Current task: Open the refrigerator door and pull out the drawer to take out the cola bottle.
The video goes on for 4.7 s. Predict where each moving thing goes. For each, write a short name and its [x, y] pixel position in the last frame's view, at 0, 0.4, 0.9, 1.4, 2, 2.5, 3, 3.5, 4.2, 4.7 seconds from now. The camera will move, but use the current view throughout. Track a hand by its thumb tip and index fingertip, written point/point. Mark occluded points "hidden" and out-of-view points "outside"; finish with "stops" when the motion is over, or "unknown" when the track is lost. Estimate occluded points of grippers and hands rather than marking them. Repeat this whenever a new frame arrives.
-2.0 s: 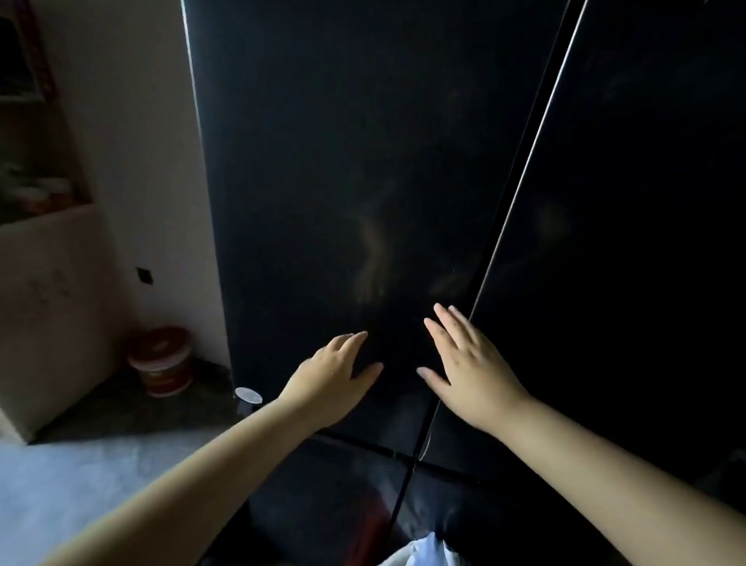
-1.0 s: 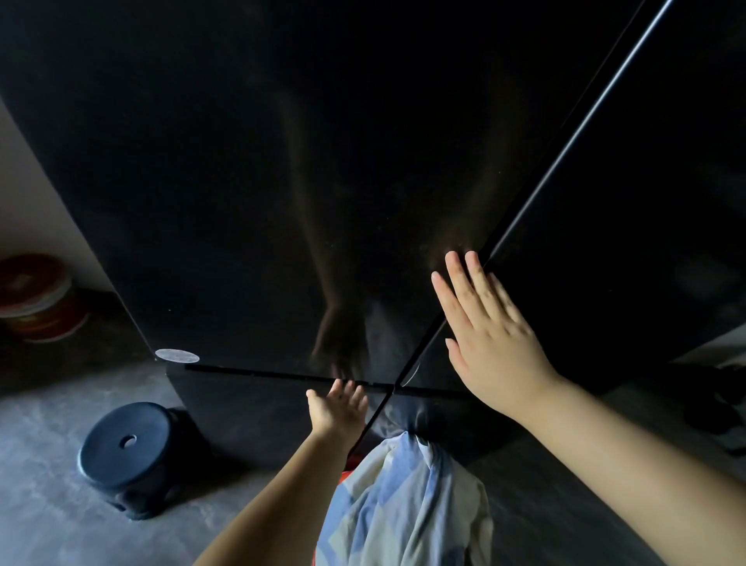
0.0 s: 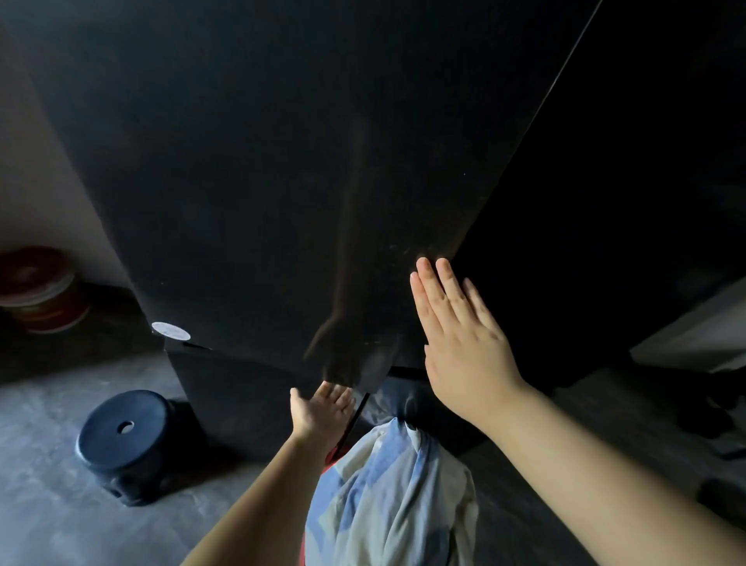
black refrigerator door: [297, 163] [299, 158] [368, 126] [432, 135] [279, 192] hidden outside outside outside [38, 159]
left hand: [302, 381]/[338, 383] [304, 375]/[340, 385] [398, 276]/[423, 237] [388, 319]/[435, 270] [136, 552]/[214, 468] outside outside outside outside [251, 298]/[231, 239]
right hand: [430, 339]/[425, 269] [413, 339]/[448, 274] [424, 345]/[448, 274] [418, 408]/[438, 330] [340, 521]/[368, 420] outside outside outside [93, 436]/[72, 367] [308, 286]/[321, 237]

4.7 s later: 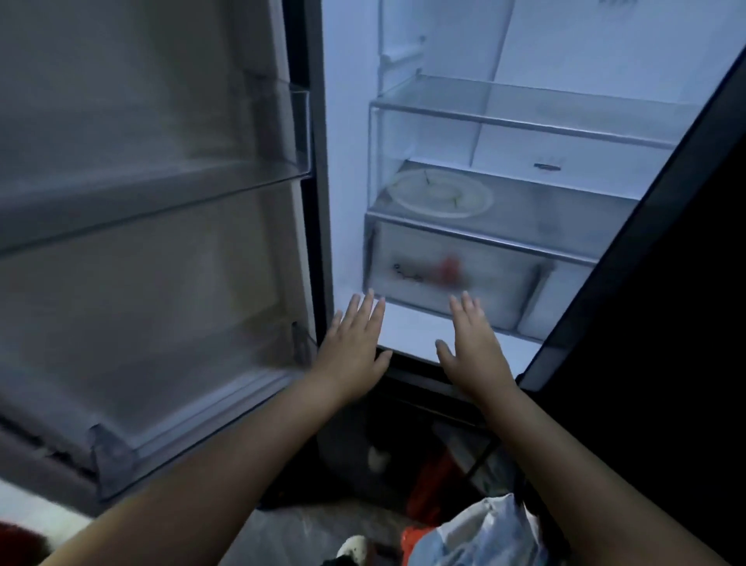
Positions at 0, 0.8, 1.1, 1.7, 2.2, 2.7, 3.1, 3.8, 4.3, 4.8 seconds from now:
clear plastic refrigerator drawer: [452, 277] [452, 277] [452, 277] [450, 278] [447, 286] [442, 304] [438, 313] [455, 303] stops
cola bottle with red label: [441, 273] [441, 273] [441, 273] [441, 273] [441, 273] [441, 273] [441, 273] [441, 273] [441, 273] [432, 325]
left hand: [391, 343]/[380, 291] [434, 268]/[436, 228] [425, 237]/[415, 209] [385, 241]/[406, 250] [377, 253]/[400, 264] [362, 279]/[388, 294] [355, 290]/[382, 301] [428, 270]/[431, 257] [454, 294]/[466, 270] [438, 325]/[469, 297]
right hand: [440, 337]/[454, 293] [482, 276]/[498, 235] [501, 257]/[516, 242] [524, 269]/[500, 273] [524, 286]/[500, 292] [524, 322]/[497, 326] [522, 338]/[491, 337] [494, 316]/[501, 303] [493, 318]/[495, 309] [494, 313]/[496, 302]

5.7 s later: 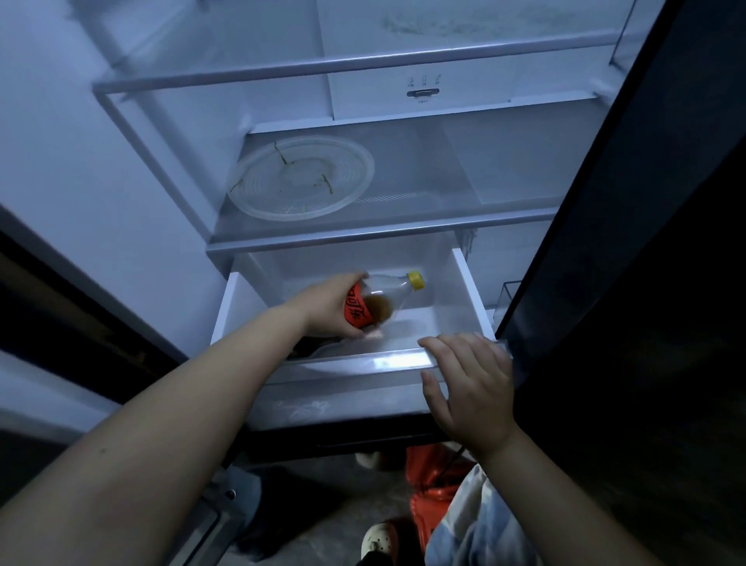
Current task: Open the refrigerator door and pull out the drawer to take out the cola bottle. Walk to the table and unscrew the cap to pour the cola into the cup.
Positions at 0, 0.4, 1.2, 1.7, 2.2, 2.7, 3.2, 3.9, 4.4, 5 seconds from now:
cola bottle with red label: [353, 309] [336, 251] [276, 478] outside hidden hidden hidden hidden hidden hidden
yellow bottle cap: [415, 280] [394, 171] hidden hidden hidden hidden hidden hidden hidden hidden
left hand: [364, 334]/[364, 272] [370, 283]/[327, 192] outside/[171, 517] unknown
right hand: [425, 360]/[424, 337] [428, 365]/[427, 342] [420, 395]/[415, 335] unknown

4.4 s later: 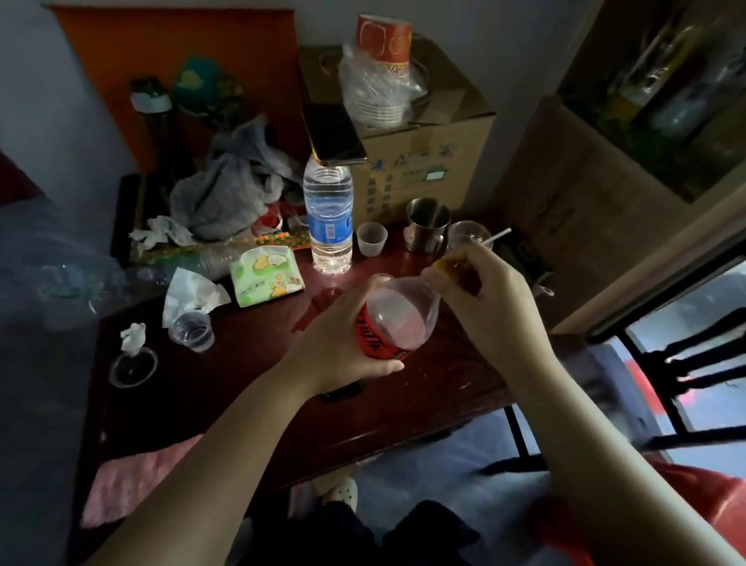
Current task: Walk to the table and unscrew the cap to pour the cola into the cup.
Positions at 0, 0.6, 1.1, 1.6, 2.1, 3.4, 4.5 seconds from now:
cola bottle with red label: [385, 329] [372, 297] [373, 283] [356, 295] [342, 308] [331, 300] [328, 300]
yellow bottle cap: [448, 270] [414, 222] hidden hidden hidden [372, 240] [366, 243]
left hand: [406, 367]/[393, 276] [387, 330]/[380, 250] [388, 318]/[361, 235] [371, 340]/[362, 246] [354, 356]/[356, 257] [349, 345]/[329, 248] [347, 345]/[326, 249]
right hand: [426, 272]/[437, 267] [396, 226]/[413, 227] [398, 216]/[426, 230] [390, 221]/[413, 237] [380, 228]/[393, 236] [360, 246]/[363, 211] [364, 248]/[357, 225]

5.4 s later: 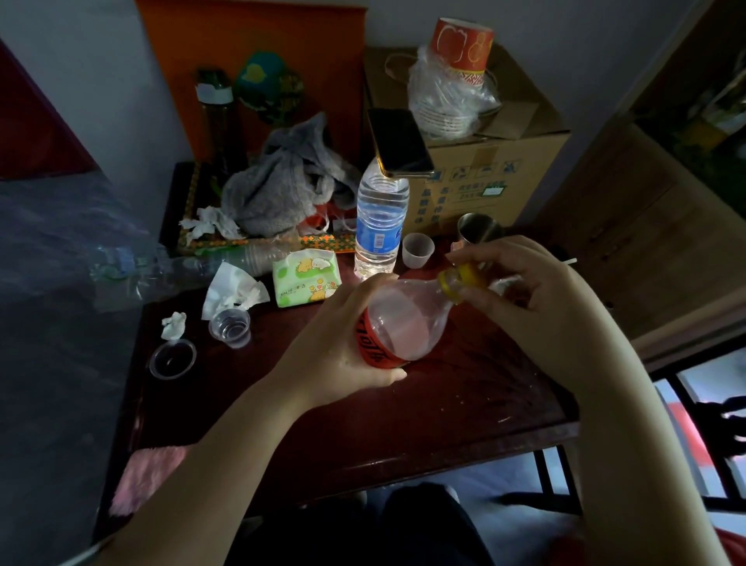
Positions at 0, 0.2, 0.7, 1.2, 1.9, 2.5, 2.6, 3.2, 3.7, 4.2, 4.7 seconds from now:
cola bottle with red label: [393, 329] [398, 327] [394, 307] [396, 310] [390, 312] [388, 309] stops
yellow bottle cap: [469, 277] [500, 270] [536, 272] [535, 275] [535, 279] [534, 280] stops
left hand: [406, 380]/[397, 276] [411, 375]/[402, 276] [408, 341]/[396, 265] [409, 343]/[391, 274] [402, 343]/[388, 280] [397, 340]/[386, 277] [396, 339]/[386, 276] stops
right hand: [455, 287]/[445, 254] [486, 286]/[482, 252] [526, 283]/[530, 259] [526, 285]/[525, 265] [527, 285]/[526, 267] [525, 288]/[524, 270] stops

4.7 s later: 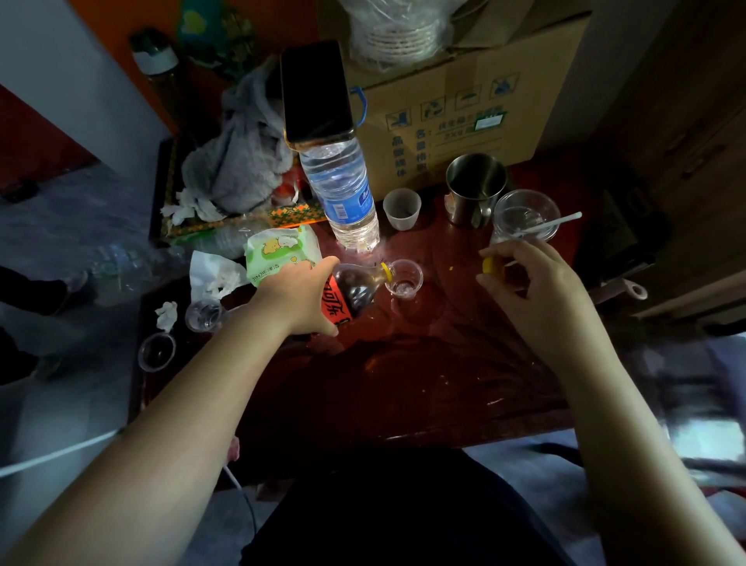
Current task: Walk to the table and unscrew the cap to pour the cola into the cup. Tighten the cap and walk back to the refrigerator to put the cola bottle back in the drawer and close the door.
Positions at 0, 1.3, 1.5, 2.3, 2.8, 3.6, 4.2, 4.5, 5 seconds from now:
cola bottle with red label: [335, 298] [337, 314] [345, 317] [330, 371] [309, 534] outside hidden hidden hidden
yellow bottle cap: [492, 267] [453, 281] [425, 279] [362, 355] outside hidden hidden hidden hidden
left hand: [340, 333]/[335, 260] [352, 351]/[333, 269] [360, 360]/[338, 271] [336, 426]/[339, 321] outside/[339, 477] outside unknown
right hand: [478, 277]/[481, 252] [439, 294]/[440, 267] [412, 293]/[415, 261] [348, 366]/[354, 329] outside unknown

